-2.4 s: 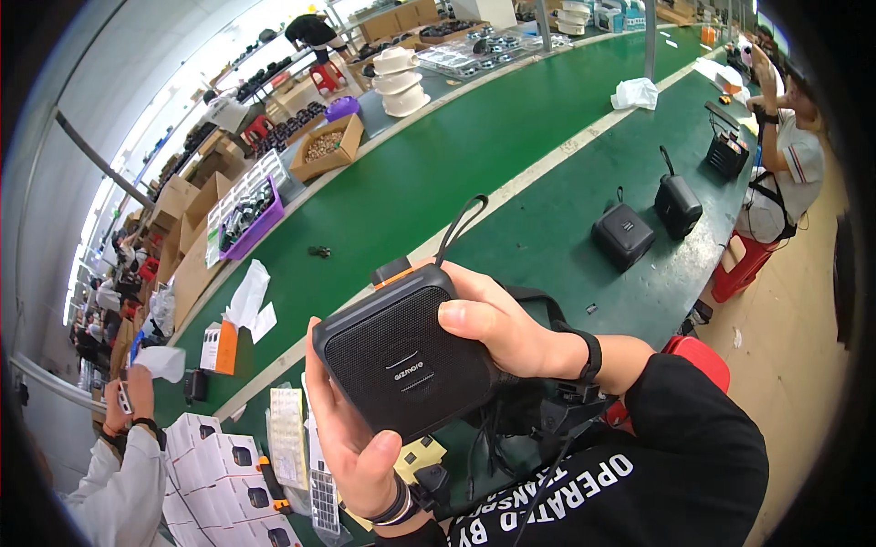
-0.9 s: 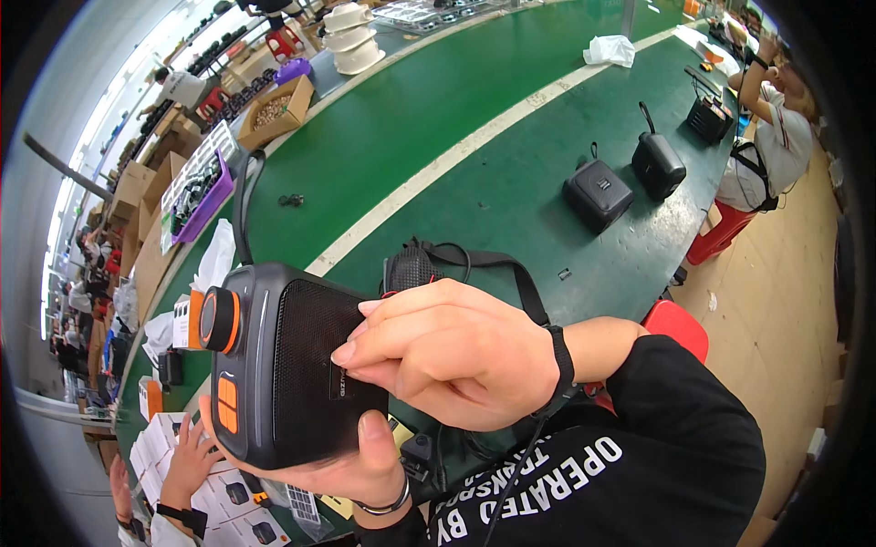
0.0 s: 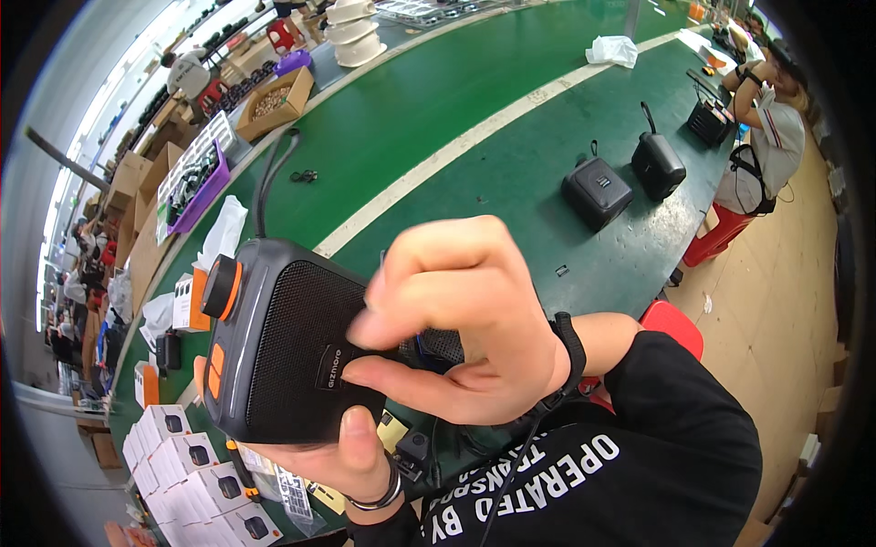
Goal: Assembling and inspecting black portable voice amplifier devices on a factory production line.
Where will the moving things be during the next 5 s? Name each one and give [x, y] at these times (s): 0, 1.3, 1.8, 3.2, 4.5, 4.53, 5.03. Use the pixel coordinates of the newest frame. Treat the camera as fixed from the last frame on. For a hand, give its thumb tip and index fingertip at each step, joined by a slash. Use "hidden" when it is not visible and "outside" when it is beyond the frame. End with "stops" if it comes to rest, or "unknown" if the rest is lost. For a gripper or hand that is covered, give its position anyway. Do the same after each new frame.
black portable speaker with orange knob: [294, 345] [338, 330] [328, 333] [339, 330] [316, 338] stops
small black logo plate: [333, 366] [352, 359] [376, 244] [356, 359] [330, 362] stops
left hand: [352, 414]/[225, 335] [355, 408]/[272, 302] [347, 406]/[258, 305] [360, 408]/[276, 308] [315, 414]/[286, 303] stops
right hand: [375, 358]/[361, 322] [379, 357]/[394, 337] [394, 311]/[393, 204] [376, 351]/[395, 332] [368, 348]/[348, 336] [370, 347]/[348, 334] [377, 341]/[355, 332]

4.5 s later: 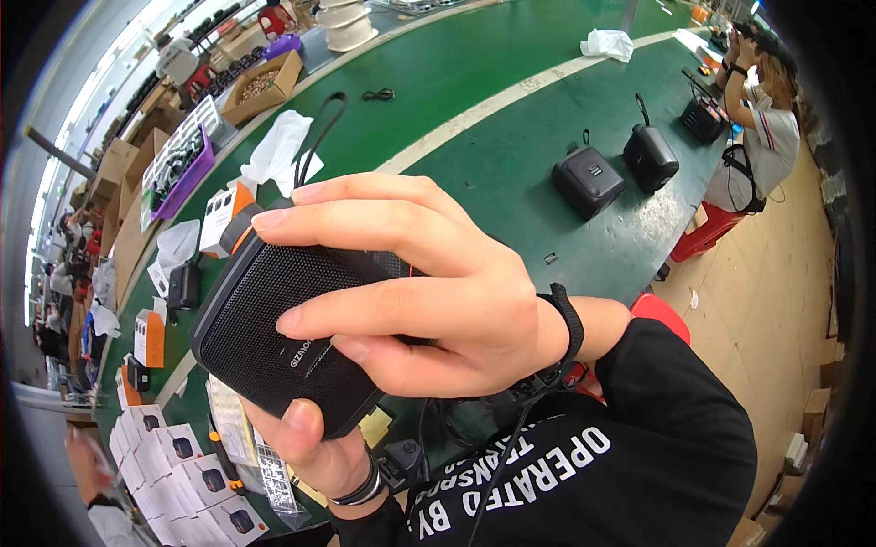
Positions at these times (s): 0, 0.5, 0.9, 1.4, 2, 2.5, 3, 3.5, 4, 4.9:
black portable speaker with orange knob: [290, 325] [290, 324] [294, 313] [325, 296] [280, 306] [263, 312] [257, 306] [242, 353] [260, 385] [258, 287]
small black logo plate: [305, 350] [309, 345] [314, 340] [337, 332] [243, 306] hidden hidden hidden hidden hidden
left hand: [290, 408]/[261, 287] [290, 403]/[261, 284] [306, 397]/[242, 292] [340, 390]/[232, 288] [198, 360]/[248, 294] [209, 332]/[246, 287] [208, 339]/[238, 285] [299, 412]/[179, 308] [295, 457]/[216, 356] [279, 453]/[218, 302]
right hand: [348, 335]/[324, 319] [357, 328]/[332, 317] [359, 327]/[332, 167] [331, 297]/[303, 185] [338, 191]/[299, 212] [314, 229]/[297, 224] [317, 222]/[291, 221] [342, 375]/[272, 227] [353, 409]/[289, 268] [322, 315]/[300, 335]

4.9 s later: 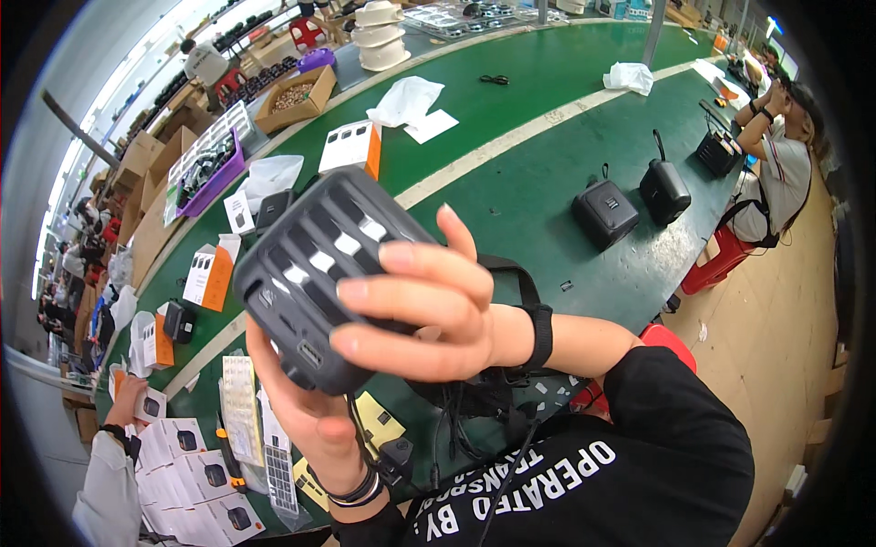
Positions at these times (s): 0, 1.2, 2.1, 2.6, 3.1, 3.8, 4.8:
black portable speaker with orange knob: [335, 278] [439, 116] [475, 103] stops
black portable speaker with orange knob: [272, 212] [272, 212] [309, 184] [332, 178] [354, 162] [288, 401] [259, 370]
left hand: [326, 432]/[258, 296] outside/[119, 447] outside/[104, 478] [176, 516]/[110, 428] [162, 476]/[131, 396] [338, 444]/[246, 371] [197, 367]/[231, 318]
right hand: [364, 316]/[348, 330] [432, 132]/[461, 109] [322, 222]/[323, 172] [335, 210]/[340, 166] [354, 191]/[348, 146] [385, 401]/[370, 400] [353, 424]/[300, 282]

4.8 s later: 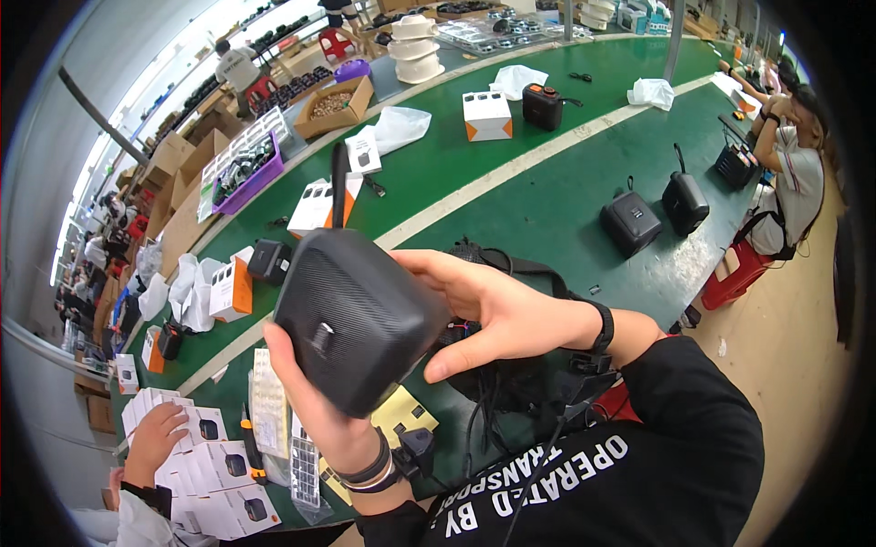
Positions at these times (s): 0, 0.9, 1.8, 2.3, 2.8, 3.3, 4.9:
black portable speaker with orange knob: [359, 321] [403, 273] [443, 142] [517, 113] stops
black portable speaker with orange knob: [270, 260] [270, 260] [270, 260] [270, 260] [329, 215] [478, 153] [430, 264]
left hand: [261, 334]/[299, 291] [290, 324]/[335, 273] [193, 447]/[185, 353] [259, 240]/[241, 250] [329, 240]/[281, 228] [410, 253]/[305, 194] [301, 313]/[298, 268]
right hand: [436, 387]/[380, 256] [422, 361]/[435, 194] [443, 159]/[461, 129] [414, 145]/[421, 116] [664, 106]/[663, 83] [446, 214]/[425, 157] [424, 264]/[370, 242]

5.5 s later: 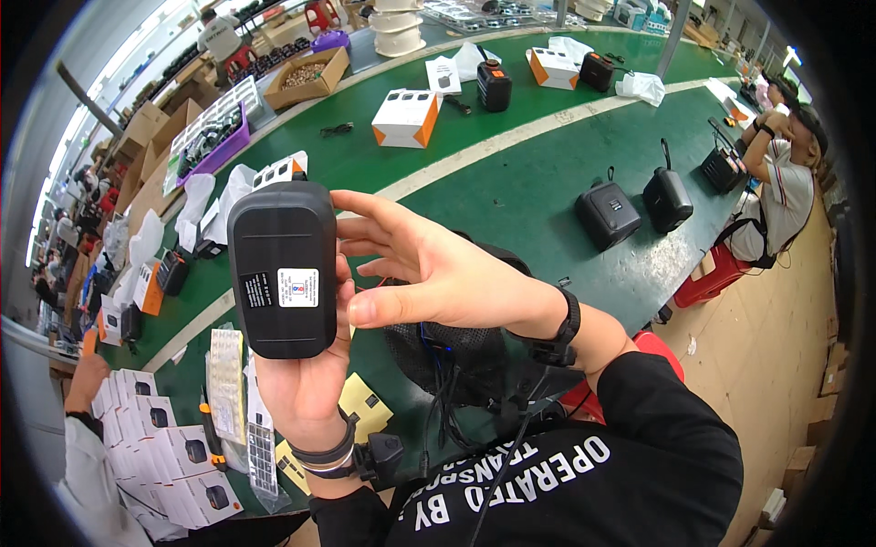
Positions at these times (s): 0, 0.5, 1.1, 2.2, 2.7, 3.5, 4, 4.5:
black portable speaker with orange knob: [283, 269] [345, 223] [341, 217] [465, 97] stops
black portable speaker with orange knob: [208, 246] [208, 246] [208, 246] [250, 208] [225, 222] [264, 160] [323, 291] [298, 336]
left hand: [246, 286]/[284, 243] [247, 286]/[281, 225] [253, 275]/[248, 231] [234, 222]/[218, 241] [245, 209]/[233, 225] [270, 188]/[254, 183] [392, 357]/[294, 265] [309, 418]/[235, 326]
right hand: [348, 318]/[329, 196] [355, 294]/[387, 123] [364, 209]/[371, 155] [703, 421]/[723, 365] unknown

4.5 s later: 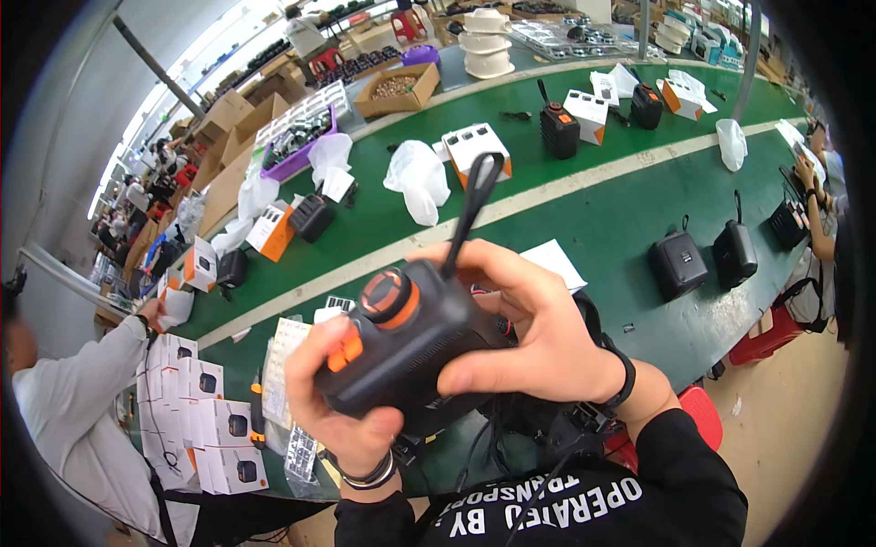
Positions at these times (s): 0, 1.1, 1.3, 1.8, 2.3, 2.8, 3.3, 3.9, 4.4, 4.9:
black portable speaker with orange knob: [411, 349] [298, 317] [285, 318] [319, 346] [318, 356] [316, 364] [325, 355] [334, 362] [338, 369] [349, 363]
white paper leaflet: [552, 267] [535, 255] [542, 137] [470, 206] stops
left hand: [395, 422]/[330, 325] [244, 332]/[274, 292] [246, 334]/[279, 296] [257, 362]/[269, 312] [274, 392]/[258, 337] [277, 388]/[271, 333] [261, 367]/[277, 320] [267, 361]/[299, 321] [277, 374]/[291, 323] [281, 374]/[294, 319]
right hand: [437, 388]/[420, 258] [546, 257]/[550, 235] [539, 162]/[560, 149] [383, 361]/[375, 364] [363, 387]/[367, 391] [363, 385]/[358, 384] [360, 374]/[344, 354] [363, 384]/[359, 371] [356, 390]/[366, 270] [382, 304]/[357, 274]

